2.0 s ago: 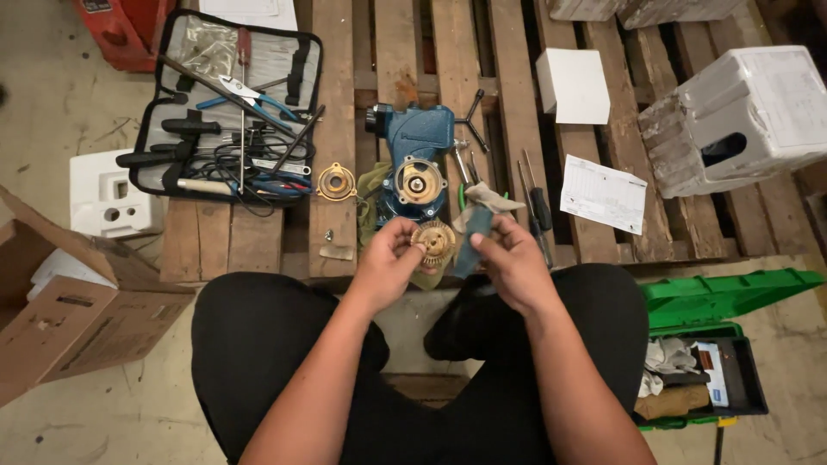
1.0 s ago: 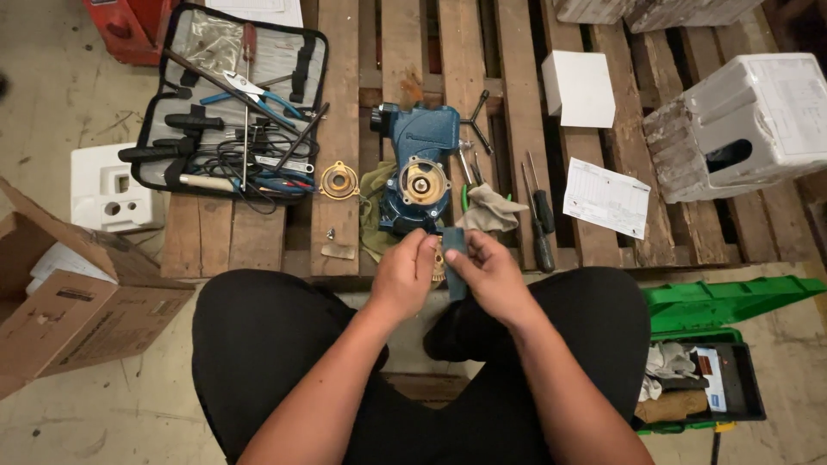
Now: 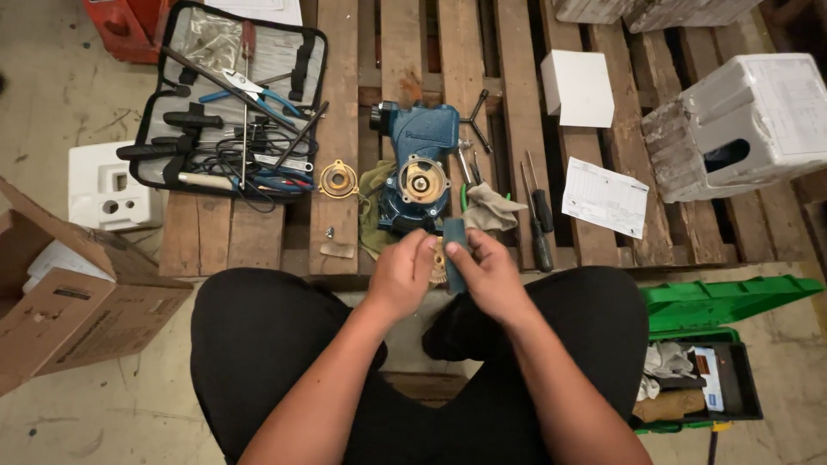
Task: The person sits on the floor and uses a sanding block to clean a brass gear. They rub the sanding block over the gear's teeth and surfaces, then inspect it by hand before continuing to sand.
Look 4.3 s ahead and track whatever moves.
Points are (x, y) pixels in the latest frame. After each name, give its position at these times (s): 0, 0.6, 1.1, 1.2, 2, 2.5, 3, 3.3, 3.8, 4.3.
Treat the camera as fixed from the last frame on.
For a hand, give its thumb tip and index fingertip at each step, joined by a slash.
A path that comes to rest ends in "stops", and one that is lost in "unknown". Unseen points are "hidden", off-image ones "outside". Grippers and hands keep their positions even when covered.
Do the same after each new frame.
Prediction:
right hand: (447, 243)/(444, 247) (447, 250)/(451, 252) (452, 238)/(452, 249) (460, 228)/(457, 232) (439, 252)/(441, 239) (447, 243)/(445, 236) (445, 245)/(445, 241) (465, 229)/(464, 230) (461, 240)/(471, 230) (461, 237)/(461, 238)

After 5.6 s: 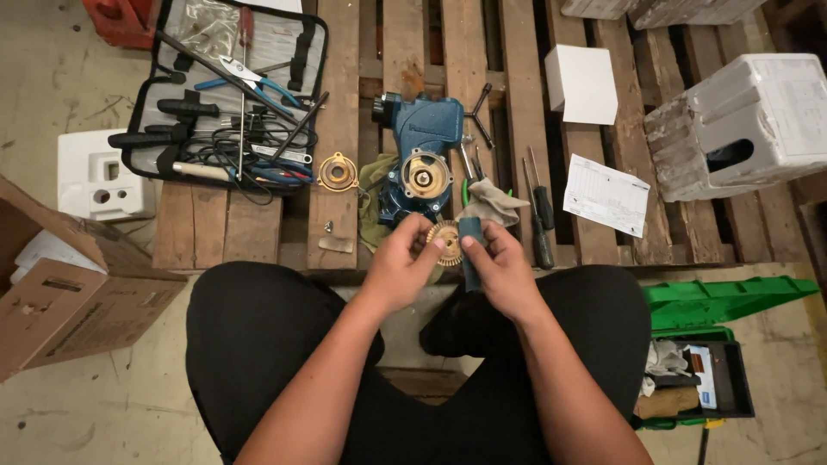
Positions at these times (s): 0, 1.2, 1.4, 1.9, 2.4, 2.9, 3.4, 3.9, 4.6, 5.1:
brass gear: (446, 243) (447, 247) (449, 252) (449, 257) (450, 252) (446, 246) (433, 244) (428, 248) stops
blue-gray sanding block: (472, 251) (475, 252) (470, 250) (472, 244) (485, 236) (486, 248) (492, 249) (485, 242) (476, 253) (471, 250)
right hand: (462, 234)/(460, 236) (468, 239)/(468, 236) (464, 238)/(462, 232) (468, 239)/(466, 247) (483, 221)/(479, 222) (491, 225)/(486, 210) (492, 246)/(478, 242) (472, 242)/(482, 222) (462, 247)/(454, 241) (459, 247)/(456, 233)

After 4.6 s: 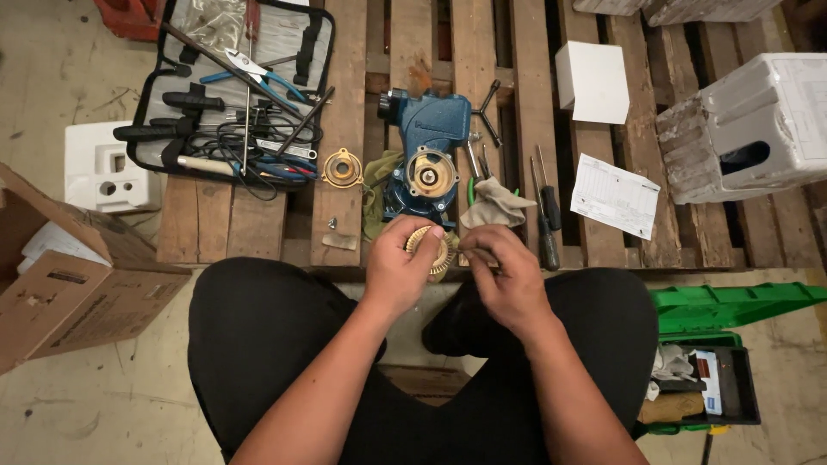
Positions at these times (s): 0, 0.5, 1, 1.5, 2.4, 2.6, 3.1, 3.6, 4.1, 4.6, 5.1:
blue-gray sanding block: (481, 254) (476, 251) (475, 253) (471, 257) (465, 260) (469, 272) (467, 265) (466, 263) (464, 262) (500, 251) (484, 254)
right hand: (467, 248)/(459, 241) (464, 248)/(461, 233) (464, 247)/(460, 236) (463, 247)/(454, 238) (455, 259)/(447, 248) (458, 268)/(448, 262) (457, 262)/(447, 254) (456, 258)/(445, 251) (454, 255)/(444, 249) (488, 246)/(483, 241) (469, 249)/(469, 242)

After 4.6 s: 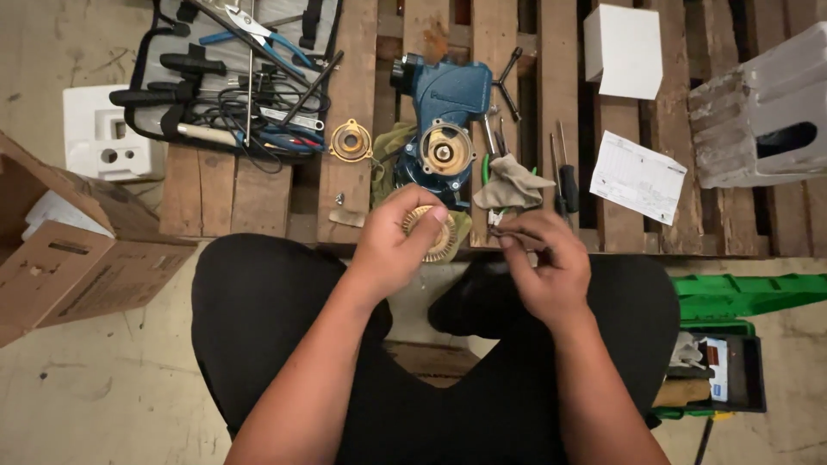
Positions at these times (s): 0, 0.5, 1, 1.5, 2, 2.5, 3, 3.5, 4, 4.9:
brass gear: (430, 232) (441, 228) (449, 225) (418, 227) (434, 240) (467, 230) (474, 243) (464, 235) stops
blue-gray sanding block: (517, 238) (500, 240) (513, 228) (496, 239) (456, 251) (491, 238) (498, 250) (483, 238) (479, 228) (498, 219)
left hand: (440, 209)/(445, 213) (452, 206)/(450, 212) (432, 201)/(456, 208) (415, 203)/(433, 184) (435, 227)/(459, 157) (458, 214)/(469, 214) (470, 226)/(472, 231) (459, 219)/(463, 223) (460, 225)/(463, 225) (456, 218)/(462, 218)
right hand: (504, 232)/(500, 226) (484, 234)/(484, 227) (508, 220)/(493, 227) (502, 224)/(488, 231) (447, 237)/(452, 226) (493, 222)/(488, 222) (484, 234)/(482, 230) (479, 219)/(475, 220) (478, 217)/(476, 221) (498, 200)/(493, 204)

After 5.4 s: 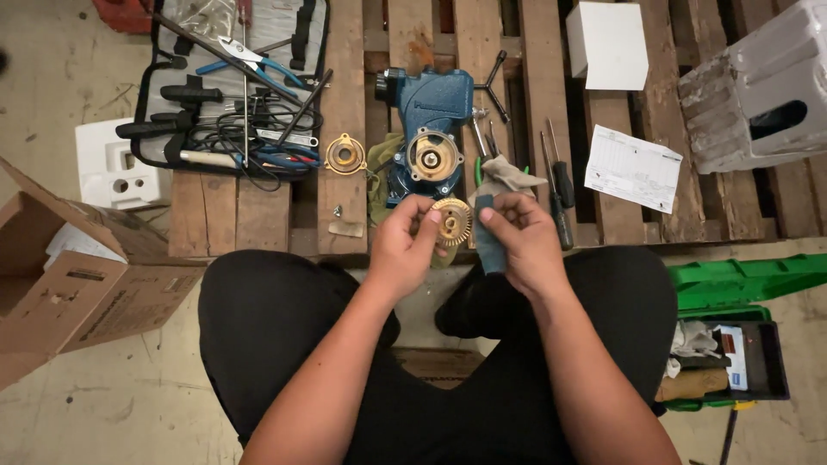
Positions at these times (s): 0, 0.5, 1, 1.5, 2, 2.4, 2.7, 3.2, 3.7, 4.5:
brass gear: (450, 222) (458, 226) (460, 230) (464, 231) (462, 226) (453, 219) (445, 218) (445, 220) (454, 227) (462, 227)
blue-gray sanding block: (488, 234) (479, 241) (482, 234) (481, 227) (486, 222) (509, 214) (503, 217) (491, 218) (472, 216) (479, 215)
left hand: (433, 214)/(443, 215) (445, 223)/(451, 216) (451, 227)/(457, 219) (456, 228)/(460, 222) (451, 224)/(456, 218) (444, 220)/(447, 209) (438, 221)/(442, 208) (453, 234)/(444, 209) (465, 248)/(456, 205) (451, 230)/(460, 210)
right hand: (479, 211)/(488, 203) (471, 220)/(467, 214) (466, 215)/(464, 227) (477, 211)/(475, 231) (487, 197)/(478, 212) (512, 194)/(506, 196) (502, 198)/(495, 194) (490, 208)/(494, 194) (472, 212)/(471, 216) (478, 207)/(475, 221)

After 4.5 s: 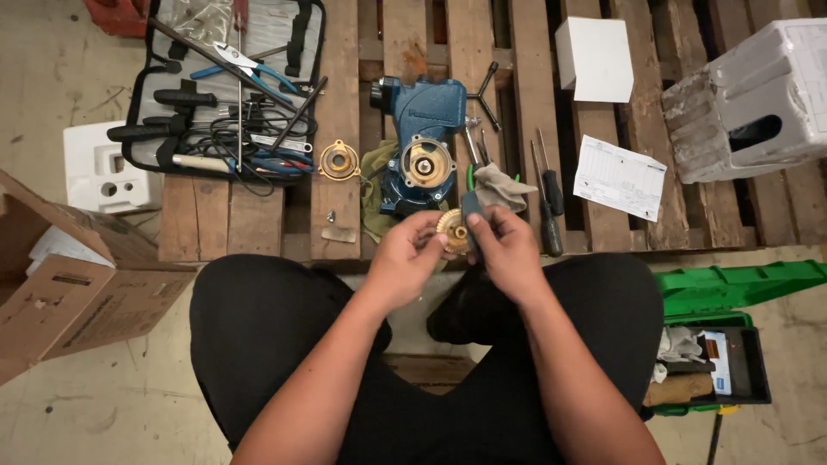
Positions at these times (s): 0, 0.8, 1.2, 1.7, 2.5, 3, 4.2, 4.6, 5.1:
brass gear: (455, 232) (449, 236) (455, 234) (447, 234) (452, 229) (450, 251) (428, 245) (420, 235) (423, 243)
blue-gray sanding block: (472, 221) (467, 227) (467, 218) (462, 221) (488, 217) (467, 218) (453, 243) (435, 206) hidden
left hand: (444, 236)/(453, 216) (440, 239)/(449, 220) (444, 240)/(452, 220) (438, 238)/(445, 221) (445, 239)/(445, 216) (445, 230)/(447, 230) (408, 229)/(419, 195) (398, 211)/(424, 185) (401, 219)/(422, 201)
right hand: (470, 214)/(467, 227) (463, 223)/(465, 232) (467, 213)/(473, 235) (459, 221)/(464, 227) (486, 209)/(484, 207) (470, 221)/(474, 210) (450, 251)/(443, 230) (424, 262)/(435, 211) (417, 307)/(433, 245)

